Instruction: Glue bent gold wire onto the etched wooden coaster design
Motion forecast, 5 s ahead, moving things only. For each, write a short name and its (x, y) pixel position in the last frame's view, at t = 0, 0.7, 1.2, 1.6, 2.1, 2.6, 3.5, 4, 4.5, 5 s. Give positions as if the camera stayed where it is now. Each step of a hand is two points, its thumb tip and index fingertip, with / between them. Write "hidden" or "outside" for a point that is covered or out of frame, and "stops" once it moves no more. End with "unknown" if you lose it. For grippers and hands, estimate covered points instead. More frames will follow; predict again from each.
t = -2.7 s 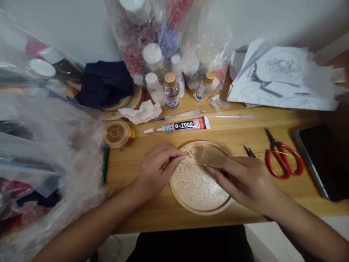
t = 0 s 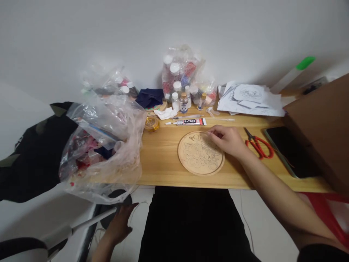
thin gold wire strand: (206, 132) (205, 131) (200, 130) (200, 134) (200, 133) (201, 131) (219, 126) (218, 125) (214, 125) (233, 133)
right hand: (208, 133)/(209, 137) (210, 136)/(205, 137) (203, 134)/(199, 133) stops

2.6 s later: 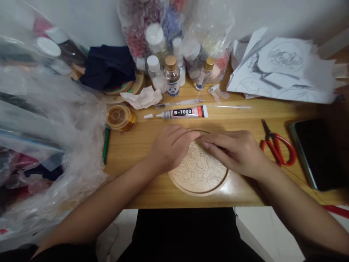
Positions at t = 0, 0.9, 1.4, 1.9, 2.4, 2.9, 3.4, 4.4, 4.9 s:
thin gold wire strand: (200, 137) (233, 130) (232, 131) (224, 129) (261, 152) stops
left hand: (190, 140)/(199, 135) (187, 136)/(194, 132) (187, 136)/(195, 132) (187, 137)/(195, 133) (189, 137)/(195, 138) (189, 139)/(196, 141) stops

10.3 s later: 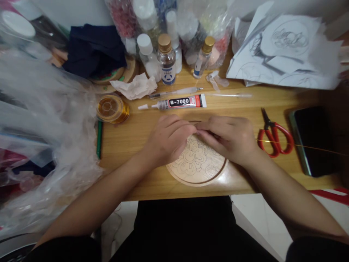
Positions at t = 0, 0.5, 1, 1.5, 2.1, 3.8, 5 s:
thin gold wire strand: (263, 140) (263, 141) (262, 141) (264, 142) (261, 143) (229, 95) (260, 140)
left hand: (186, 133)/(197, 135) (186, 133)/(197, 135) (186, 134)/(197, 135) (186, 132)/(196, 133) (188, 128)/(192, 134) (167, 116)/(177, 121) (189, 127)/(183, 135)
right hand: (198, 131)/(193, 129) (198, 131)/(193, 130) (198, 131)/(192, 131) (199, 131)/(196, 131) (195, 130)/(194, 131) (249, 99)/(238, 95) (195, 129)/(192, 128)

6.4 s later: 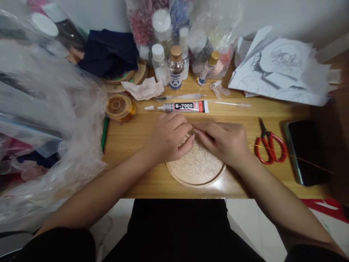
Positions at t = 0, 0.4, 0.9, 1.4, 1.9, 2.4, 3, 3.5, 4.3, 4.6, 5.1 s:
thin gold wire strand: (258, 146) (258, 147) (191, 128) (191, 129) (193, 127) (195, 125) (265, 134) (260, 138) (196, 126) (197, 126) (192, 126)
left hand: (193, 134)/(190, 134) (190, 129)/(188, 134) (181, 121)/(180, 131) (181, 123)/(178, 134) (183, 122)/(179, 133) (187, 124)/(187, 124) (194, 133)/(192, 129) (198, 142)/(194, 133) (186, 127)/(195, 125) (184, 125)/(191, 124) (183, 123)/(185, 125)
right hand: (195, 131)/(197, 133) (194, 131)/(195, 131) (197, 137)/(189, 127) (199, 138)/(189, 127) (201, 135)/(192, 124) (205, 129)/(197, 128) (209, 128)/(200, 127) (204, 131)/(196, 131) (202, 131)/(191, 126) (202, 131)/(192, 126) (198, 134)/(193, 130)

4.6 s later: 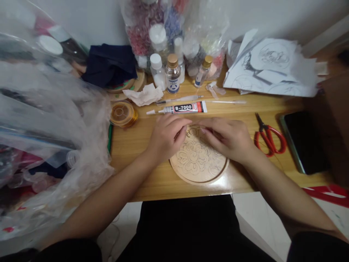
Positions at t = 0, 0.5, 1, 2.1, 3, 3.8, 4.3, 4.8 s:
thin gold wire strand: (197, 125) (193, 126) (199, 124) (217, 104) (217, 104) (217, 104) (217, 104) hidden
left hand: (186, 125)/(191, 124) (184, 124)/(187, 125) (188, 131)/(186, 138) (175, 120)/(174, 128) (178, 120)/(176, 127) (177, 121)/(176, 126) (180, 120)/(175, 125) (180, 122)/(176, 121)
right hand: (202, 130)/(193, 126) (200, 133)/(194, 129) (205, 128)/(197, 124) (208, 139)/(203, 126) (201, 145)/(199, 127) (200, 147)/(194, 131) unknown

